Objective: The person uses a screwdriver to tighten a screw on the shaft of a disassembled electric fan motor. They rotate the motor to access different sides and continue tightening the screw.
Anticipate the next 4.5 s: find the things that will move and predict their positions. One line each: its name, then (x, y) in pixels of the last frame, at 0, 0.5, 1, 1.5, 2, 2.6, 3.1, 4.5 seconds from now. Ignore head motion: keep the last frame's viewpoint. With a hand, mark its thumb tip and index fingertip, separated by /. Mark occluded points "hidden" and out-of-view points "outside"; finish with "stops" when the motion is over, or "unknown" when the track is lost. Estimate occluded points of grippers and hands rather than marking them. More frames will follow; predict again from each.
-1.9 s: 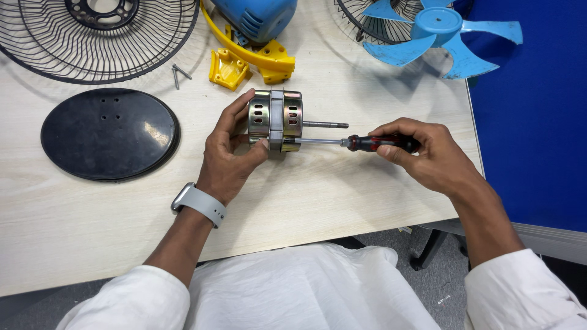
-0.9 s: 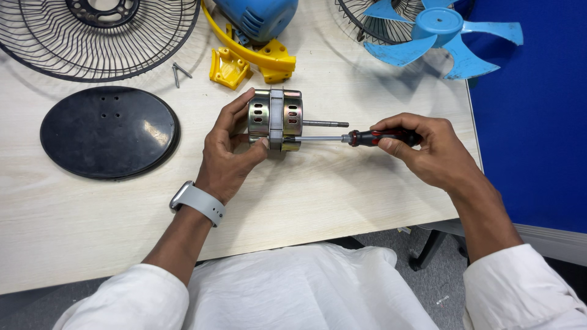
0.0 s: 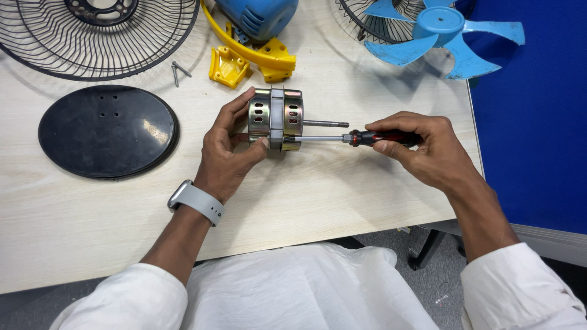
metal fan motor: (276, 119) (276, 119) (275, 119) (276, 119) (275, 120) (276, 120) (275, 120) (261, 105)
screwdriver with red and black handle: (356, 138) (356, 142) (355, 139) (355, 141) (354, 140) (355, 141) (379, 130) (363, 92)
left hand: (269, 145)/(255, 91) (268, 145)/(257, 91) (269, 145)/(255, 91) (269, 144)/(257, 91) (269, 144)/(257, 91) (269, 144)/(257, 91) (268, 146)/(251, 90) (281, 127)/(252, 119)
right hand: (377, 150)/(368, 133) (374, 154)/(368, 139) (371, 155)/(369, 135) (370, 157)/(366, 140) (370, 157)/(366, 137) (369, 159)/(364, 140) (391, 152)/(388, 133) (326, 113)/(324, 108)

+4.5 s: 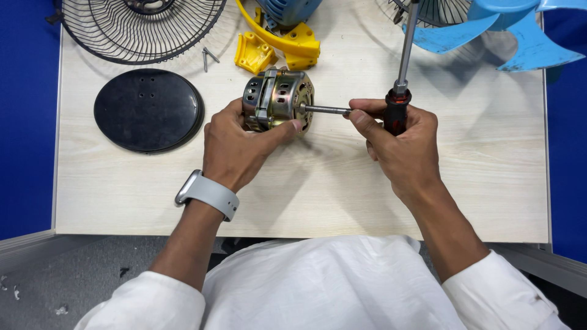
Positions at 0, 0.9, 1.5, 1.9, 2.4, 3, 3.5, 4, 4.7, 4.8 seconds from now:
metal fan motor: (278, 101) (249, 116) (265, 129) (273, 127) (271, 132) (275, 132) (285, 128) stops
screwdriver with red and black handle: (400, 90) (330, 96) (385, 93) (388, 92) (390, 99) (391, 87) (305, 61) (294, 63) (343, 79) (349, 75)
long steel bolt: hidden (273, 85) (273, 85) (273, 85) (273, 85) (273, 85) (273, 85) (275, 73) (317, 87) (321, 80)
left hand: (297, 127)/(271, 116) (250, 139)/(239, 120) (303, 158)/(242, 137) (293, 146)/(252, 138) (287, 165)/(249, 149) (270, 158)/(248, 131) (251, 108)/(253, 104) (268, 95)/(266, 89) (295, 94)/(297, 88) (296, 94)/(298, 88)
right hand: (350, 114)/(350, 107) (284, 126)/(286, 118) (342, 122)/(340, 119) (347, 120)/(346, 118) (348, 126)/(345, 121) (360, 99)/(369, 114) (302, 84)/(308, 70) (297, 78)/(312, 75) (339, 97)/(346, 95) (342, 93)/(348, 89)

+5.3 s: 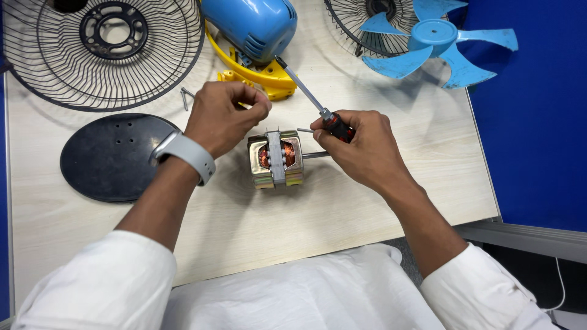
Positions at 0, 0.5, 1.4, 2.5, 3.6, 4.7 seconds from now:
metal fan motor: (275, 159) (275, 159) (282, 171) (283, 150) stops
screwdriver with red and black handle: (324, 112) (330, 119) (334, 163) (335, 153) (333, 150) (302, 165)
long steel bolt: (306, 130) (305, 145) hidden hidden hidden hidden
left hand: (265, 108)/(261, 110) (250, 142)/(248, 135) (258, 193)/(252, 178) (250, 172)/(247, 162) (261, 173)/(257, 164) (260, 175)/(257, 165)
right hand: (318, 134)/(317, 132) (318, 145)/(316, 144) (312, 184)/(309, 172) (314, 167)/(312, 160) (306, 168)/(313, 154) (286, 177)/(298, 148)

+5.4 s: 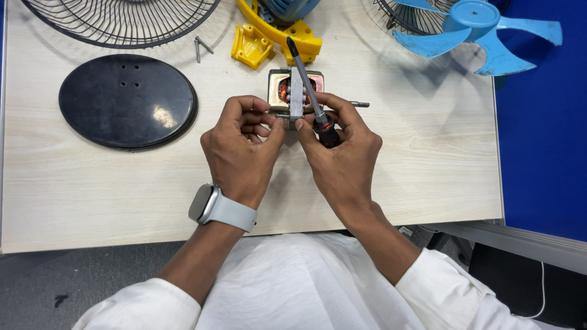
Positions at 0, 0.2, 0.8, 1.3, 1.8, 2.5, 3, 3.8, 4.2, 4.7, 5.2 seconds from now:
left hand: (281, 120)/(266, 108) (279, 119)/(264, 107) (279, 120)/(264, 106) (276, 118)/(263, 102) (277, 121)/(256, 99) (279, 123)/(256, 101) (279, 123)/(254, 103) (282, 128)/(264, 108) (282, 126)/(274, 115) (278, 136)/(262, 119) (280, 137)/(263, 119)
right hand: (300, 122)/(312, 95) (300, 121)/(312, 95) (301, 123)/(313, 100) (300, 120)/(312, 98) (300, 121)/(310, 98) (299, 120)/(309, 101) (299, 121)/(307, 103) (299, 123)/(307, 113) stops

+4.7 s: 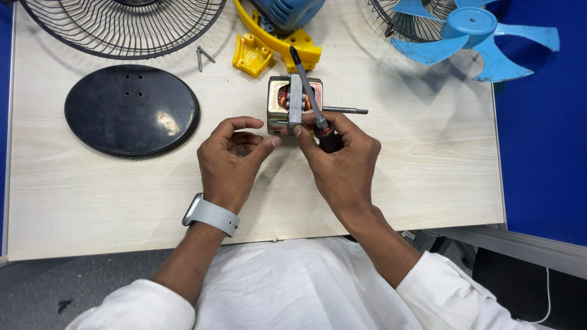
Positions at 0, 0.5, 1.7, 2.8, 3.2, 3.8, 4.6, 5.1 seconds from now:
left hand: (277, 143)/(262, 127) (280, 144)/(262, 126) (261, 240)/(265, 200) (261, 233)/(263, 223) (256, 143)/(253, 138) (270, 121)/(270, 118) (276, 123)/(274, 123) (277, 126)/(275, 124)

